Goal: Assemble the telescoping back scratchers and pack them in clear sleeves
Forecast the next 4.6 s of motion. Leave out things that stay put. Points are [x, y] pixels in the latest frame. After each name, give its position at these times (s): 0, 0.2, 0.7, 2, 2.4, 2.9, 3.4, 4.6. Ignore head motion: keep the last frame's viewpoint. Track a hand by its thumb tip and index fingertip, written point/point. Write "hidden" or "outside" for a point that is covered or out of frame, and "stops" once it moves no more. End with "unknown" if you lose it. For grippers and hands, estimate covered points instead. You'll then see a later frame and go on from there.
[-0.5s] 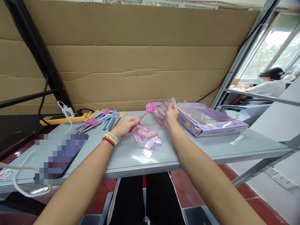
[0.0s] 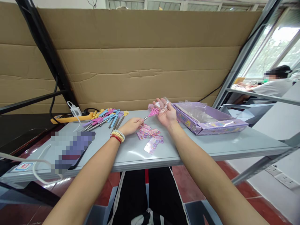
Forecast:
pink back scratcher: [147, 117] [147, 116] [151, 113] [149, 102] [129, 107] [126, 108] [128, 107] [129, 108]
clear plastic sleeve: [162, 107] [158, 107] [160, 106] [149, 101] [127, 104] [122, 105] [125, 104] [126, 104]
left hand: [145, 119]/[143, 127] [144, 119]/[141, 125] [144, 119]/[142, 123] [139, 109]/[137, 113] [138, 109]/[135, 114] [139, 114]/[137, 116] stops
right hand: [169, 102]/[163, 99] [161, 102]/[156, 101] [160, 100]/[160, 100] [143, 115]/[145, 121] [139, 127]/[138, 119] [138, 123]/[143, 123] [139, 124]/[145, 125] [142, 124]/[141, 120]

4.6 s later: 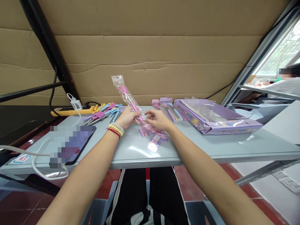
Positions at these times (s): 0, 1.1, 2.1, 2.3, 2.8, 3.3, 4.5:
pink back scratcher: [131, 103] [131, 102] [120, 104] [118, 103] [135, 103] [140, 103] [152, 110]
clear plastic sleeve: [128, 99] [129, 99] [117, 102] [114, 101] [134, 97] [139, 96] [155, 108]
left hand: [144, 112]/[140, 111] [142, 109]/[137, 111] [130, 105]/[131, 107] [129, 103]/[129, 106] [145, 112]/[140, 113] [149, 124]/[147, 116] [142, 120]/[147, 117]
right hand: [145, 121]/[144, 116] [146, 132]/[152, 127] [151, 112]/[148, 112] [148, 115]/[142, 110] [148, 116]/[144, 117] [147, 114]/[144, 118] [170, 106]/[172, 106]

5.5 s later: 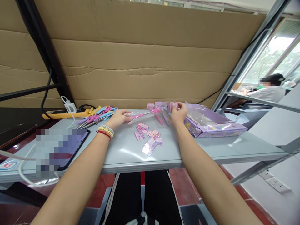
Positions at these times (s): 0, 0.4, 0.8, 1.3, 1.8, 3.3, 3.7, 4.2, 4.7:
pink back scratcher: [144, 114] [139, 110] [138, 109] [140, 109] [138, 108] [145, 115] [148, 116] [146, 102] [150, 103]
clear plastic sleeve: [148, 112] [143, 109] [141, 108] [142, 108] [141, 107] [148, 114] [151, 114] [147, 99] [152, 98]
pink header card: [172, 106] [171, 107] [167, 107] [166, 107] [163, 107] [168, 107] [167, 106] [157, 83] [163, 78]
left hand: [133, 120]/[132, 115] [128, 111]/[124, 106] [126, 109]/[123, 108] [127, 109]/[124, 108] [125, 109]/[123, 107] [135, 119]/[131, 116] [137, 126]/[135, 125] [141, 113]/[138, 114] [145, 117]/[141, 121]
right hand: [174, 105]/[175, 104] [170, 106]/[172, 106] [165, 107]/[169, 105] [163, 108]/[169, 109] [162, 108]/[163, 108] [165, 107]/[166, 110] [169, 104]/[170, 105] [137, 122]/[137, 118] [140, 120]/[143, 121]

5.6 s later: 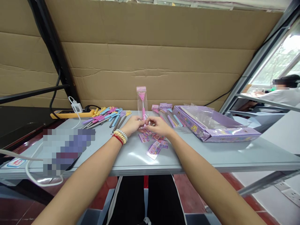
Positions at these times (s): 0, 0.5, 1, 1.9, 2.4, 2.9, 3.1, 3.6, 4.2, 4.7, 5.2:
pink back scratcher: [143, 108] [147, 110] [159, 107] [159, 115] stops
clear plastic sleeve: [142, 105] [147, 107] [158, 105] [159, 114] stops
pink header card: [141, 90] [144, 94] [150, 94] [155, 106] stops
clear plastic sleeve: hidden hidden hidden hidden hidden hidden [210, 111] [147, 87] [131, 105] [138, 119] [136, 123]
left hand: [150, 121]/[146, 123] [149, 113]/[152, 125] [149, 113]/[153, 117] [146, 123]/[144, 125] [143, 123]/[142, 123] [144, 125]/[142, 124] [143, 125]/[142, 124] [147, 115]/[147, 117] [133, 121]/[132, 126] [136, 128]/[133, 119] [119, 117]/[116, 114]
right hand: [146, 127]/[147, 125] [144, 125]/[156, 125] [161, 116]/[165, 120] [158, 120]/[164, 117] [178, 107]/[176, 107] [205, 124]/[210, 123] [211, 118]/[213, 116] [155, 107]/[155, 105] [152, 122]/[152, 124] [143, 131]/[141, 127] [144, 136]/[143, 131]

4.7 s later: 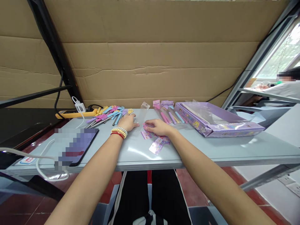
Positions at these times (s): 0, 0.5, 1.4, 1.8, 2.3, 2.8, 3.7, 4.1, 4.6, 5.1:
blue back scratcher: hidden hidden hidden hidden hidden hidden [133, 116] [129, 115] [123, 118] [123, 118]
left hand: [138, 125]/[135, 116] [121, 115]/[118, 112] [121, 116]/[116, 117] [121, 118]/[116, 117] [118, 117]/[114, 116] [117, 119]/[115, 117] [129, 119]/[128, 118] [130, 115]/[127, 116] [120, 115]/[119, 115] [115, 117]/[112, 117]

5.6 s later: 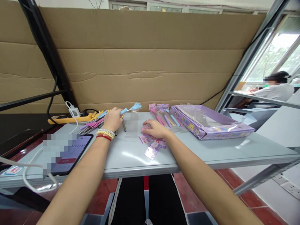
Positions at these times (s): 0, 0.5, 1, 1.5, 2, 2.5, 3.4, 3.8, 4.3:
blue back scratcher: [129, 111] [154, 116] [170, 119] [169, 117] [173, 115] [171, 118] [166, 120] [153, 115] [154, 111]
blue handle grip: [123, 112] [135, 115] [139, 118] [149, 126] [153, 127] [152, 126] [156, 126] [142, 119] [136, 116]
left hand: [120, 115]/[123, 114] [142, 116]/[138, 113] [141, 120]/[139, 121] [150, 128]/[152, 129] [153, 129]/[154, 134] [154, 128]/[157, 127] [156, 128]/[157, 128] [140, 120]/[144, 118] [137, 117]/[140, 117]
right hand: [142, 130]/[142, 126] [162, 102]/[156, 112] [172, 109]/[171, 111] [176, 111]/[175, 113] [187, 110]/[177, 116] [192, 105]/[184, 110] [181, 103]/[173, 115] [155, 111]/[155, 112] [162, 104]/[163, 110]

